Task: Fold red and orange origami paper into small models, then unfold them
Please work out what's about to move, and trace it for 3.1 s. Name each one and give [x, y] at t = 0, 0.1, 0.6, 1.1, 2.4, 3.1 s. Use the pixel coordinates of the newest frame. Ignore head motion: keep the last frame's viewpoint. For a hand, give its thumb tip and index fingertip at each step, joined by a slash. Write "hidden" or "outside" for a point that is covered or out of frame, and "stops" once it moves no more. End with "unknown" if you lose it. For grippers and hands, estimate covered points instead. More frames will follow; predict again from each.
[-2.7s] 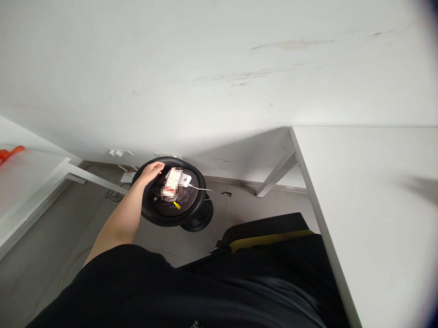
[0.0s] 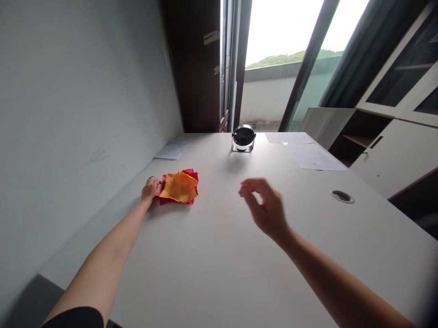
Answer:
orange origami paper: [180, 187] [180, 187] [180, 187] [218, 189] [244, 200] [238, 197]
left hand: [161, 185]/[162, 183] [161, 185]/[163, 183] [160, 185]/[163, 184] [161, 185]/[164, 183] [217, 187]/[220, 188] [226, 195]/[226, 185]
right hand: [233, 191]/[231, 188] [219, 191]/[217, 189] [196, 185]/[197, 191] [238, 186]/[238, 193] [269, 200]/[269, 209] [265, 199]/[258, 202]

